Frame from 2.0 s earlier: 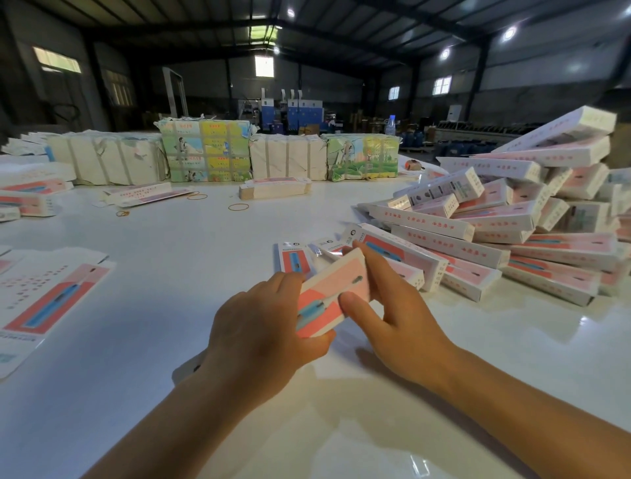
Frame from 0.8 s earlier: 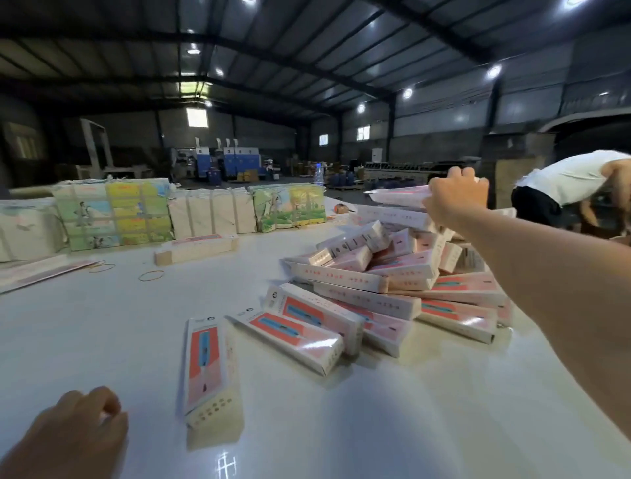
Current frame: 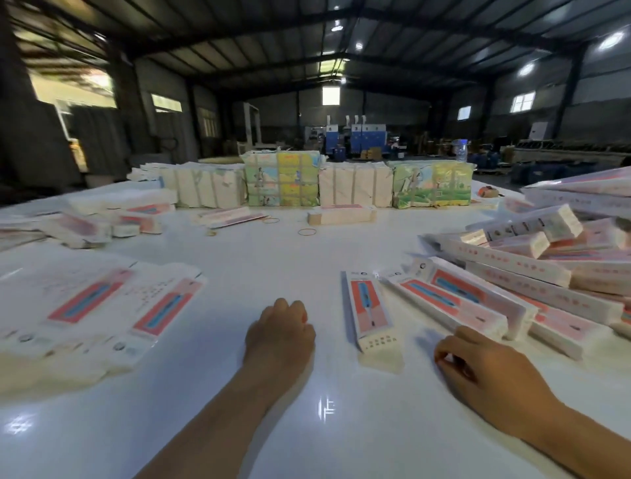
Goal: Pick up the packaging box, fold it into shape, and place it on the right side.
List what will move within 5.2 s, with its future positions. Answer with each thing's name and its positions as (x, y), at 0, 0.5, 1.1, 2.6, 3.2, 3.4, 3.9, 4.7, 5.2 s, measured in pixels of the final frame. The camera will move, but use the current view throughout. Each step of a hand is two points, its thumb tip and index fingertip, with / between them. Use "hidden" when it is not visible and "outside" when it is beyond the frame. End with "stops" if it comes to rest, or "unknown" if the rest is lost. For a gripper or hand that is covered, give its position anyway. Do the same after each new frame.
pink and white toothbrush box: (158, 308) (148, 303) (231, 268) (370, 343) (379, 335) (367, 310) (385, 334) (389, 336) (400, 346)
left hand: (303, 318)/(302, 319) (174, 323)/(121, 303) (200, 262)/(213, 250) (396, 392)/(372, 310) (395, 372)/(376, 293) (382, 339)/(361, 286) (403, 361)/(373, 305) (414, 371)/(376, 302) (426, 389)/(391, 302)
right hand: (436, 358)/(435, 363) (430, 360)/(404, 356) (439, 366)/(435, 373) (428, 350)/(404, 309) (439, 320)/(425, 312) (463, 289)/(460, 289) (433, 306)/(442, 263) (425, 299)/(427, 277) (430, 306)/(412, 318)

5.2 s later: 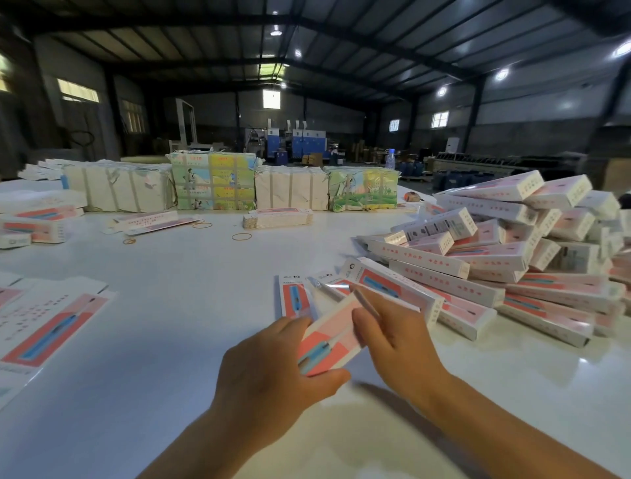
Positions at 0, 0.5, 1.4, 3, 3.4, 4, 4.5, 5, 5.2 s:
pink and white toothbrush box: (320, 346) (314, 338) (309, 349) (568, 119) hidden hidden hidden hidden hidden
pink and white toothbrush box: (41, 331) (41, 331) (41, 331) (41, 331) (41, 331) (41, 331) (45, 333) (208, 294) (284, 315)
left hand: (349, 384)/(321, 304) (341, 374)/(311, 293) (338, 388)/(306, 329) unknown
right hand: (354, 304)/(338, 317) (358, 303)/(336, 296) (353, 317)/(339, 329) (587, 132)/(608, 135) (614, 109)/outside (360, 363)/(361, 370) (358, 359)/(348, 360) (353, 355)/(351, 364) (353, 347)/(353, 360)

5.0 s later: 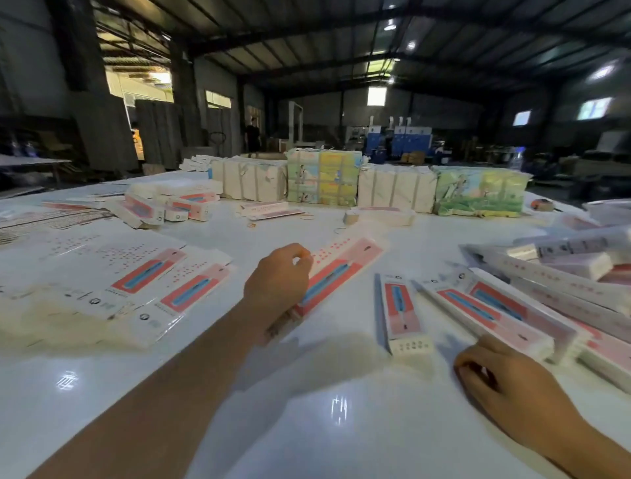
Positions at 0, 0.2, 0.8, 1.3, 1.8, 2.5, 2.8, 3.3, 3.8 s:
pink and white toothbrush box: (320, 278) (396, 312) (409, 343) (412, 353) (418, 329) (437, 358) (442, 349) (443, 360) (433, 352)
left hand: (306, 250)/(311, 253) (421, 326)/(392, 293) (443, 396)/(434, 302) (436, 397)/(425, 324) (451, 361)/(413, 304) (482, 411)/(445, 313) (486, 397)/(438, 305) (494, 401)/(444, 315) (472, 396)/(426, 331)
right hand: (460, 373)/(457, 381) (462, 364)/(459, 378) (487, 346)/(458, 320) (474, 363)/(456, 342) (504, 329)/(496, 317) (487, 335)/(473, 328) (484, 322)/(498, 280) (483, 345)/(456, 315) (505, 329)/(480, 315)

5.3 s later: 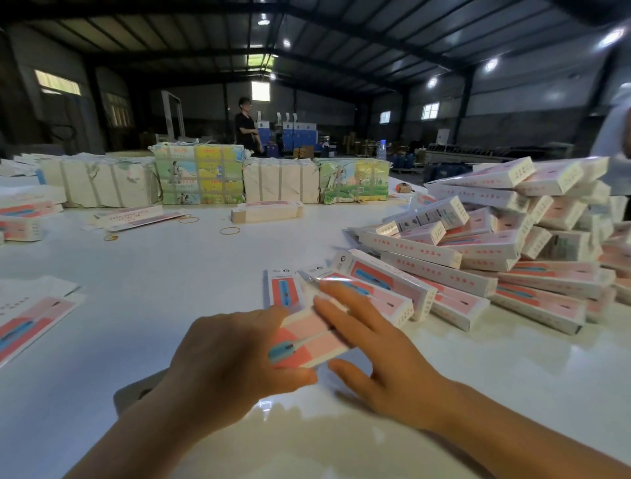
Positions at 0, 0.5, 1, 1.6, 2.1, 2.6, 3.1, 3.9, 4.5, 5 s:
pink and white toothbrush box: (286, 346) (424, 104) outside hidden hidden hidden hidden hidden hidden hidden
pink and white toothbrush box: (20, 324) (20, 324) (20, 324) (20, 324) (108, 323) (199, 322) (291, 321) (294, 344) (288, 319) (304, 343)
right hand: (326, 352)/(315, 291) (468, 148)/(480, 125) (605, 111)/outside (357, 359)/(346, 358) unknown

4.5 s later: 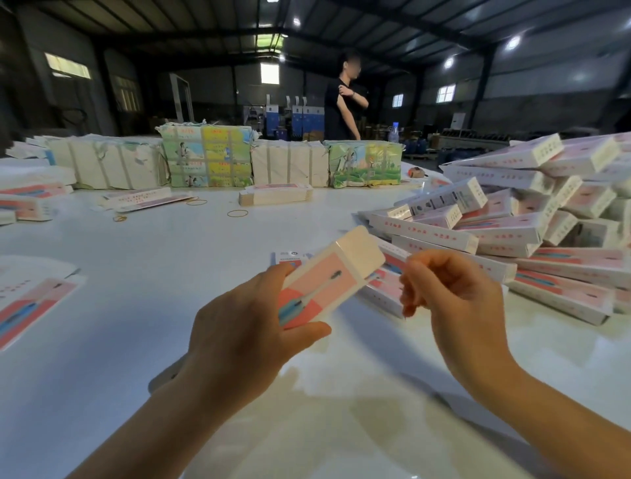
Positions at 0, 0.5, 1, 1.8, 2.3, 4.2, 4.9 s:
pink and white toothbrush box: (298, 301) (315, 325) (322, 321) (289, 319) (305, 323) (609, 116) hidden
left hand: (334, 318)/(302, 260) (358, 349)/(326, 276) (357, 339)/(319, 279) (332, 333)/(304, 269) (333, 360)/(300, 293) (219, 327)/(227, 319) (206, 296)/(206, 295)
right hand: (404, 267)/(403, 271) (366, 291)/(370, 246) (361, 285)/(359, 255) (355, 270)/(326, 291) (369, 273)/(342, 283) (625, 108)/outside (337, 308)/(355, 337)

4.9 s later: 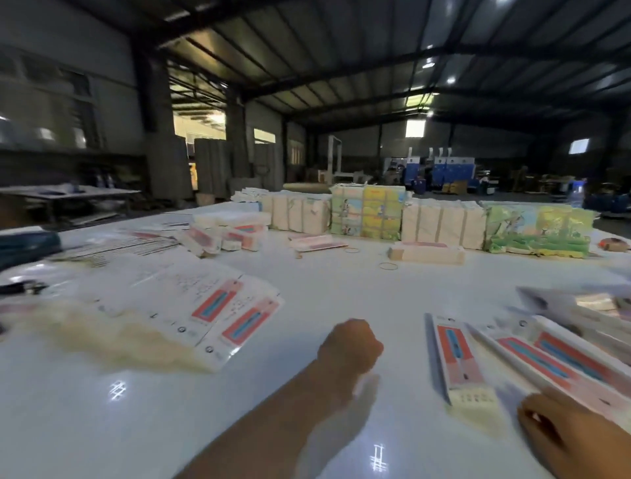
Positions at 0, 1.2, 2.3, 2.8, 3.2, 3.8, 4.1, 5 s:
pink and white toothbrush box: (240, 321) (448, 346) (473, 385) (464, 385) (460, 356) (467, 377) (464, 385) (484, 371)
left hand: (370, 342)/(368, 340) (500, 383)/(452, 330) (524, 457)/(503, 355) (496, 438)/(479, 364) (500, 401)/(479, 334) (509, 417)/(485, 350) (506, 426)/(480, 359) (523, 404)/(499, 342)
right hand: (507, 396)/(527, 437) (514, 398)/(513, 408) (601, 410)/(530, 373) (564, 407)/(559, 409) (605, 366)/(596, 363) (563, 378)/(577, 334) (552, 378)/(552, 357) (557, 357)/(540, 352)

